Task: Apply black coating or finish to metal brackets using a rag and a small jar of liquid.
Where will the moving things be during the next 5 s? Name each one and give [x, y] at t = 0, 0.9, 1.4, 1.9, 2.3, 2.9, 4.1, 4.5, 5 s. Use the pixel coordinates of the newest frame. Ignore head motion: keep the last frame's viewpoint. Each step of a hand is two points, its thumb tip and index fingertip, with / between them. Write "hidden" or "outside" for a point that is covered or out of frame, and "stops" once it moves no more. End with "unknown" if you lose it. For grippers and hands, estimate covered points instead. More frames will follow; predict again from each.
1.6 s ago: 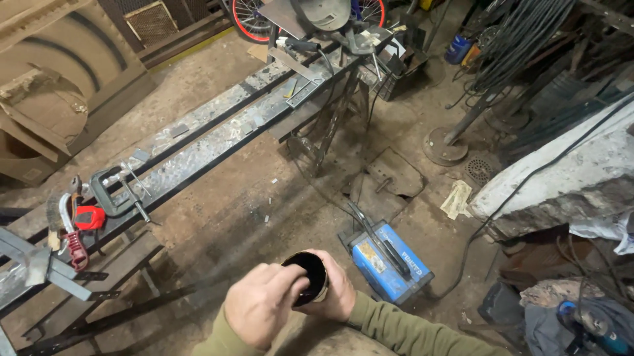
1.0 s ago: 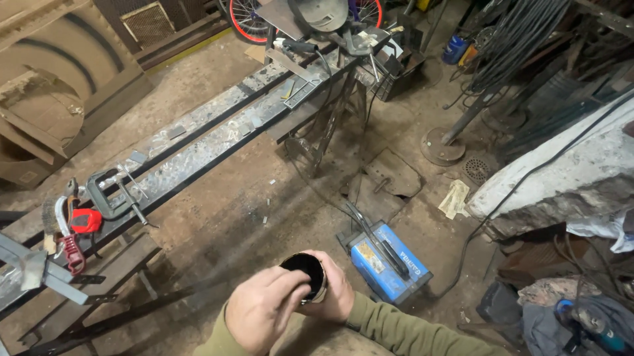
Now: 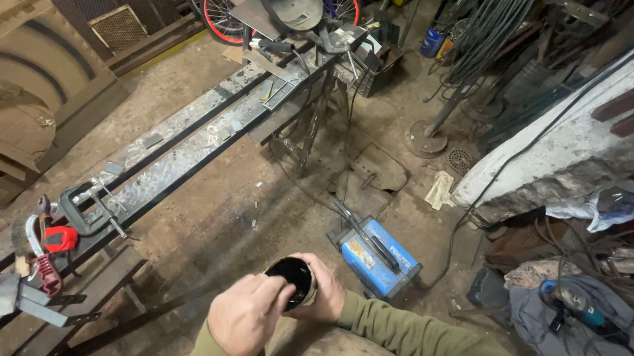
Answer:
yellow jar of black liquid: [293, 283] [260, 282] [185, 325] [151, 341] [123, 337] [116, 349] [124, 351] stops
left hand: [290, 293]/[287, 282] [224, 333]/[219, 333] outside outside outside outside outside outside outside
right hand: [282, 310]/[290, 256] [260, 304]/[251, 296] outside/[171, 343] outside/[138, 355] outside/[111, 346] outside stops

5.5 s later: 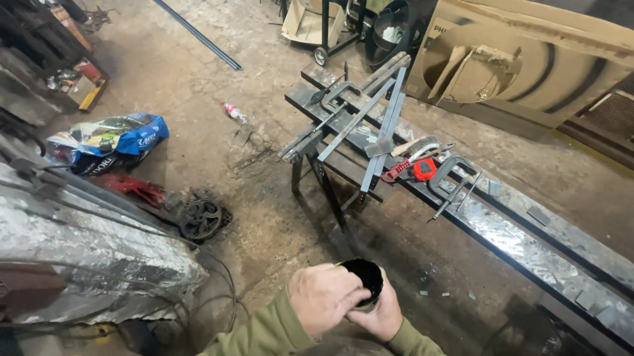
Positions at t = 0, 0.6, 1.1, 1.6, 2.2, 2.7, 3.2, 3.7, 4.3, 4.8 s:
left hand: [365, 294]/[363, 285] [364, 293]/[360, 287] [364, 294]/[361, 288] [365, 297]/[363, 289] [365, 301]/[363, 293] [360, 299]/[354, 290] [365, 309]/[365, 297] [360, 304]/[358, 297] [362, 301]/[360, 292] [361, 295]/[363, 284]
right hand: [345, 310]/[357, 265] [344, 310]/[356, 263] [345, 310]/[356, 265] [343, 309]/[356, 265] [345, 310]/[357, 266] [345, 309]/[357, 266] [341, 313]/[354, 267] [344, 314]/[356, 270] [349, 311]/[356, 277] [351, 311]/[359, 285]

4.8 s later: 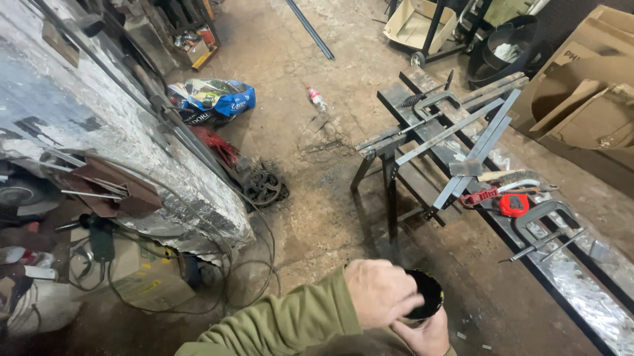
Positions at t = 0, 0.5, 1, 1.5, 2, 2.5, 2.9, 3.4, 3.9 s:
yellow jar of black liquid: [421, 295] [421, 295] [416, 293] [418, 298] [418, 298] [409, 297] [402, 301] [393, 301] [393, 300]
left hand: [422, 305]/[425, 296] [420, 312]/[421, 306] [419, 316]/[418, 308] [416, 309]/[413, 303] [419, 316]/[415, 308] [412, 317]/[409, 309] [405, 318]/[409, 310] [404, 312]/[408, 303] [403, 305]/[407, 296]
right hand: [391, 319]/[408, 297] [390, 321]/[408, 293] [387, 320]/[405, 289] [389, 321]/[409, 287] [388, 323]/[407, 291] [383, 322]/[405, 284] [381, 322]/[406, 276] stops

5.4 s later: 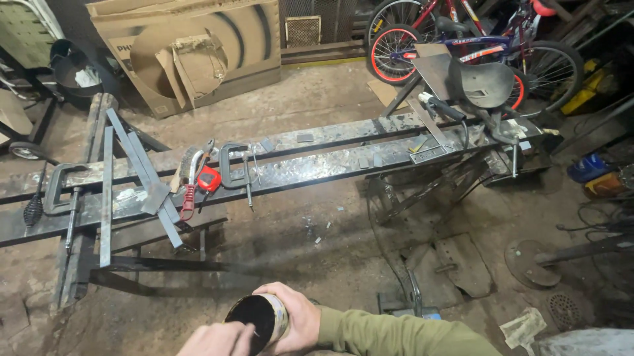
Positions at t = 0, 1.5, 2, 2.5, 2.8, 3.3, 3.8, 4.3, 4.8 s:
yellow jar of black liquid: [258, 320] [254, 329] [259, 318] [262, 325] [257, 327] [251, 330] stops
left hand: [255, 332]/[248, 329] [247, 348]/[249, 335] unknown

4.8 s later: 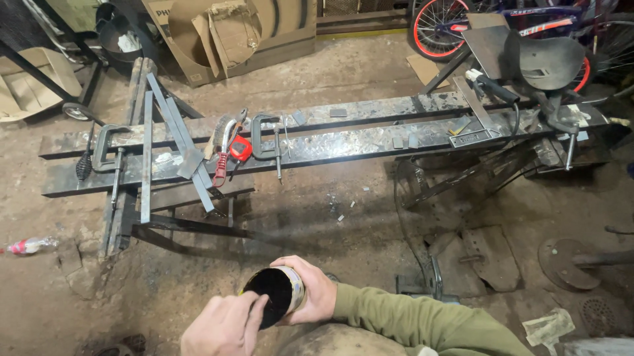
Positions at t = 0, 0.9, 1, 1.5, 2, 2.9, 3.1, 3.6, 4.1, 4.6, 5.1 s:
yellow jar of black liquid: [274, 294] [270, 290] [266, 292] outside outside hidden hidden hidden hidden hidden hidden
left hand: [269, 306]/[265, 295] [259, 316]/[250, 302] [257, 321]/[247, 308] outside outside unknown
right hand: [280, 324]/[274, 266] [275, 316]/[273, 256] [273, 319]/[269, 258] outside/[210, 324] outside outside outside unknown

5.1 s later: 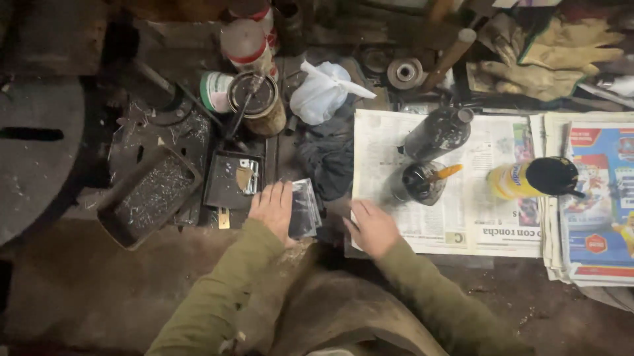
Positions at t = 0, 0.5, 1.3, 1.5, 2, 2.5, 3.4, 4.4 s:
stack of square metal plates: [300, 209] [282, 208] [282, 208] [282, 208] [282, 208] [282, 208] [282, 208] hidden
dark gray rag: [330, 153] [330, 153] [325, 130] [322, 130] [323, 116] [345, 130] [410, 255] [499, 274]
dark cloth scrap: [322, 173] [306, 166] [267, 165] [298, 161] stops
left hand: [300, 241]/[287, 181] [304, 187]/[285, 153] [265, 173]/[246, 142] [272, 181]/[247, 144] [301, 177]/[279, 133] [311, 125]/[316, 114] [322, 209]/[380, 229] [460, 131]/[460, 98]
right hand: [350, 220]/[354, 204] [337, 179]/[337, 171] [329, 135]/[331, 126] [326, 129]/[330, 124] [335, 126]/[338, 123] [344, 150]/[345, 151] [463, 207]/[442, 194] [517, 279]/[522, 258]

